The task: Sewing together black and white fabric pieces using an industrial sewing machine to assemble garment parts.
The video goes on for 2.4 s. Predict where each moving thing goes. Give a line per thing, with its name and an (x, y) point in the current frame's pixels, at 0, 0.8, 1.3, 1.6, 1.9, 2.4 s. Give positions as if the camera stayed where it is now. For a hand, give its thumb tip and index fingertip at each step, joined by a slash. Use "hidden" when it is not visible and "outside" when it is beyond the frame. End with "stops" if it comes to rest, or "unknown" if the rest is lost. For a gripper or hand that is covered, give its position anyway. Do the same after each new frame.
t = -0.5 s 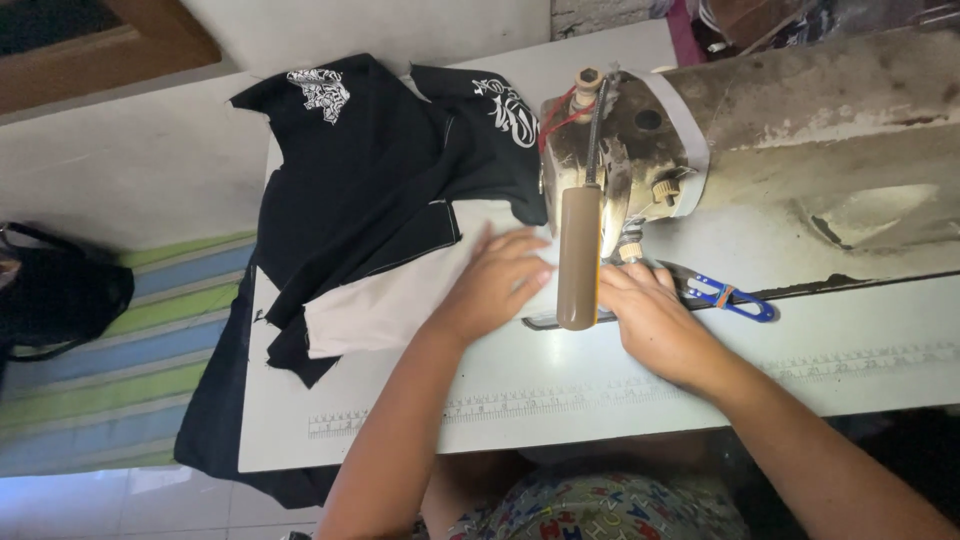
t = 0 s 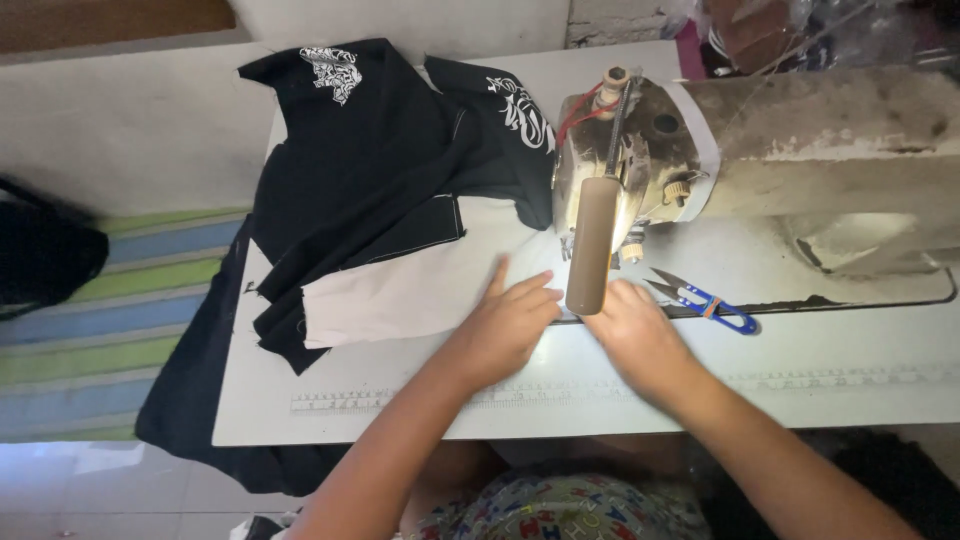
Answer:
black and white garment piece: (398, 195) (393, 206) (380, 197) (386, 214) (393, 244) (377, 231)
blue thread snips: (710, 306) (710, 306) (701, 298) (656, 307) (574, 282) (676, 296)
left hand: (546, 316)/(559, 305) (522, 291)/(552, 292) (524, 260)/(523, 220) (545, 281)/(510, 239) (546, 305)/(490, 295) (466, 298)/(449, 260)
right hand: (586, 323)/(580, 318) (603, 306)/(564, 289) (704, 301)/(702, 297) (639, 315)/(652, 316) (569, 301)/(597, 304) (667, 307)/(694, 313)

